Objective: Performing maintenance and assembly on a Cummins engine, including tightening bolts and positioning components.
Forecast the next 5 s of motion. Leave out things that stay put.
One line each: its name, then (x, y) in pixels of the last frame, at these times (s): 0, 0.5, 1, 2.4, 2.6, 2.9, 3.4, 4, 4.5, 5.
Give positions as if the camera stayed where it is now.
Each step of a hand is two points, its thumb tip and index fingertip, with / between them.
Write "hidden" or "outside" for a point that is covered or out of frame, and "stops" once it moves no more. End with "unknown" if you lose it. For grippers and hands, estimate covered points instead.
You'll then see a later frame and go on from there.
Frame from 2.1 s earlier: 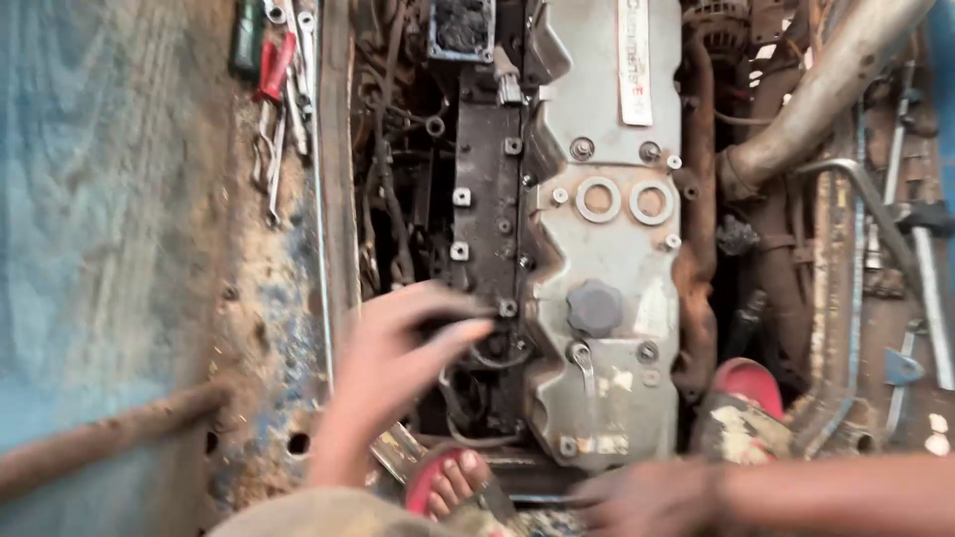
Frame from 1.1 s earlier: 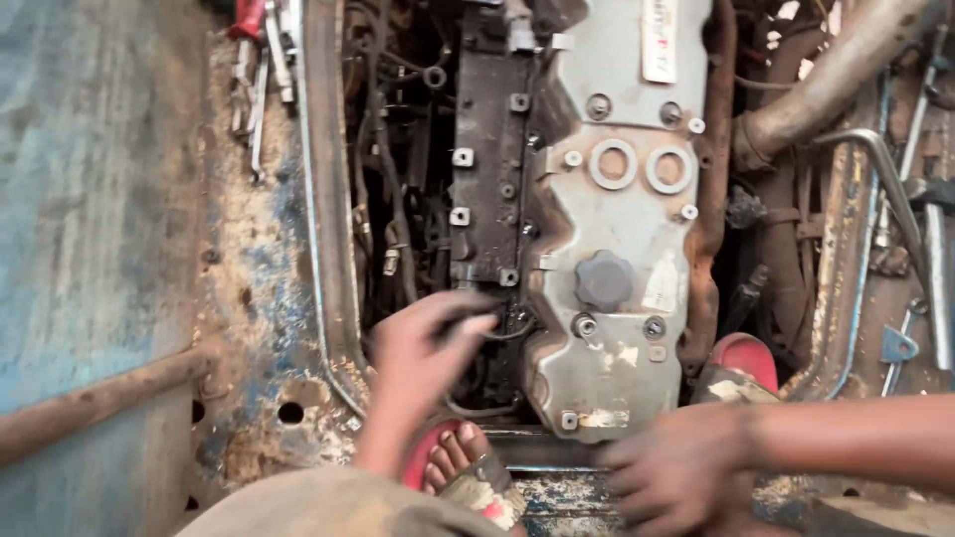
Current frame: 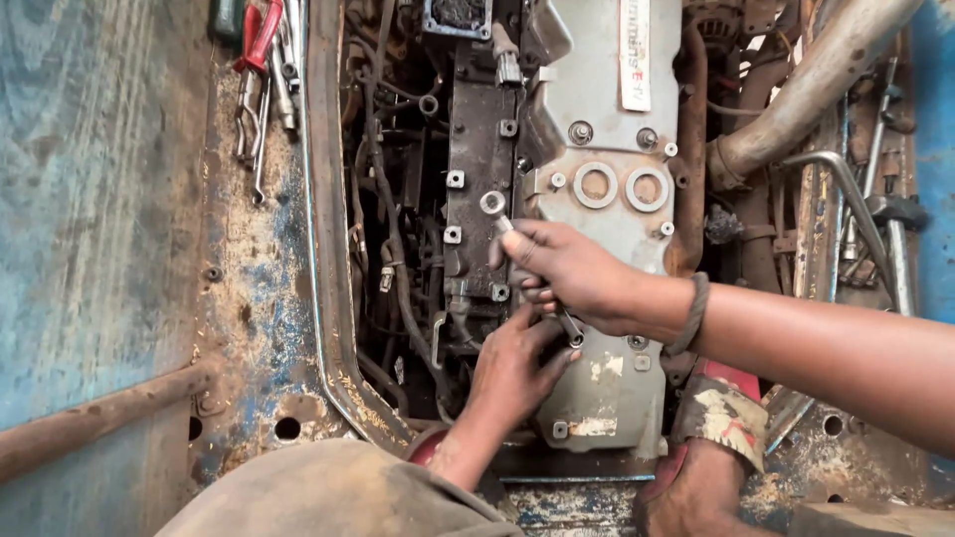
silver ring spanner: (534, 270) (683, 286) (658, 323) (657, 311) (656, 312) (656, 321) (654, 319) (652, 313) (683, 248) (730, 206)
small metal nut: (575, 340) (570, 337) (573, 345) hidden hidden (564, 338) (555, 337) (249, 337) (237, 327) (226, 319)
left hand: (578, 357)/(565, 330) (587, 354)/(564, 335) (601, 355)/(566, 335) (589, 358)/(573, 339) (586, 349)/(566, 336) (575, 345)/(554, 323) (568, 350)/(545, 330) (267, 317)/(256, 310) (264, 312)/(234, 298) (631, 366)/(591, 260)
right hand: (503, 242)/(498, 269) (634, 260)/(631, 293) (631, 345)/(645, 325) (628, 329)/(631, 315) (623, 331)/(624, 317) (629, 332)/(624, 320) (622, 335)/(619, 322) (636, 330)/(625, 322) (681, 224)/(688, 265) (780, 124)/(754, 145)

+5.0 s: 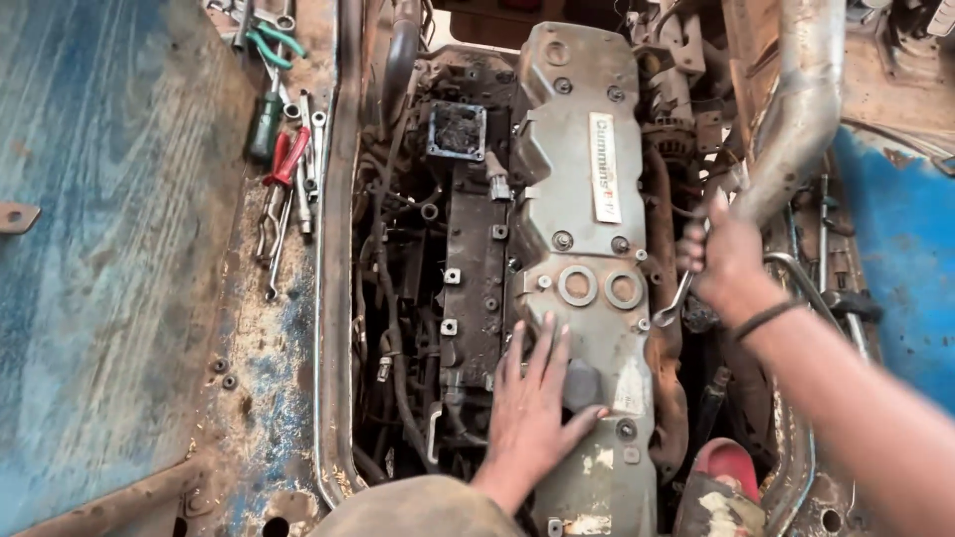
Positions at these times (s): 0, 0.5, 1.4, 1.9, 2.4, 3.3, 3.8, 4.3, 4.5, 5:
silver ring spanner: (691, 268) (700, 218) (678, 220) (667, 218) (579, 219) (685, 240) (561, 256) (657, 227) (640, 206) (581, 262)
small metal nut: (619, 245) (619, 245) (604, 244) (594, 252) (591, 255) (613, 249) (650, 232) (589, 247) (594, 246) (613, 242)
left hand: (605, 420)/(563, 323) (553, 361)/(545, 291) (617, 249)/(559, 163) (604, 248)/(550, 164) (613, 250)/(547, 172) (619, 268)/(633, 224) (617, 202)/(604, 167) (617, 237)/(601, 238) (614, 236)/(602, 228) (599, 187)/(598, 166)
right hand: (724, 198)/(704, 216) (691, 233)/(683, 221) (701, 206)/(689, 207) (767, 177)/(735, 172) (542, 138)/(544, 129) (741, 227)/(728, 216) (587, 259)/(567, 248) (739, 199)/(713, 202) (690, 147)/(677, 153) (519, 307)/(514, 285)

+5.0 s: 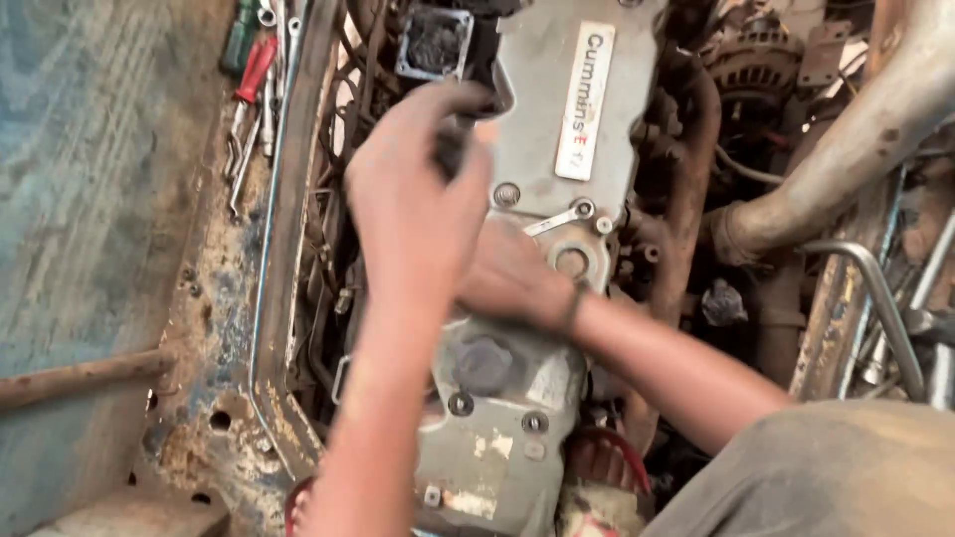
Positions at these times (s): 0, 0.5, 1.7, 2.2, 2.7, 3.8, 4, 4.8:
silver ring spanner: (537, 228) (590, 269) hidden (640, 283) (584, 104) hidden hidden (613, 250)
small metal nut: (583, 209) (614, 197) hidden hidden (596, 170) (612, 153) (618, 147) (618, 147)
left hand: (475, 134)/(479, 97) (610, 194)/(593, 179) (558, 96)/(551, 72) (602, 186)/(591, 163) (558, 121)/(549, 89) (559, 133)/(544, 121) (601, 119)/(597, 76) (612, 155)/(596, 157)
right hand: (429, 273)/(437, 244) (543, 401)/(557, 380) (535, 59)/(530, 46) (641, 344)/(621, 316) (498, 14)/(502, 12) (553, 21)/(556, 17) (512, 190)/(490, 187) (560, 354)/(588, 346)

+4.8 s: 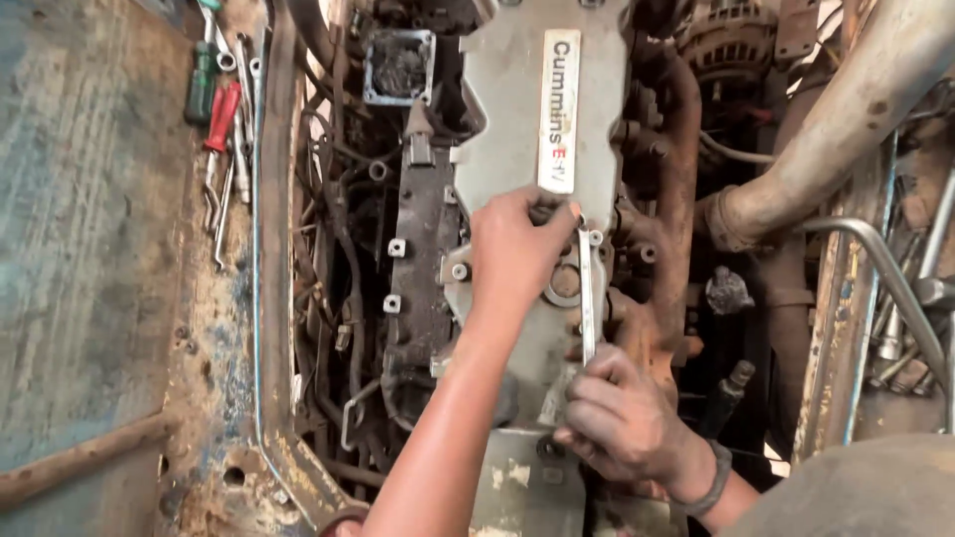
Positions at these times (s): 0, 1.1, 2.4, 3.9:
silver ring spanner: (588, 316) (589, 131) (666, 301) (660, 298)
small metal nut: (575, 221) (564, 228) (597, 247) hidden
left hand: (573, 216)/(558, 217) (587, 237)/(564, 214) (601, 244)/(566, 230) (593, 215)/(566, 215)
right hand: (550, 435)/(577, 421) (587, 104)/(612, 61) (658, 315)/(666, 310) (646, 314)/(656, 308)

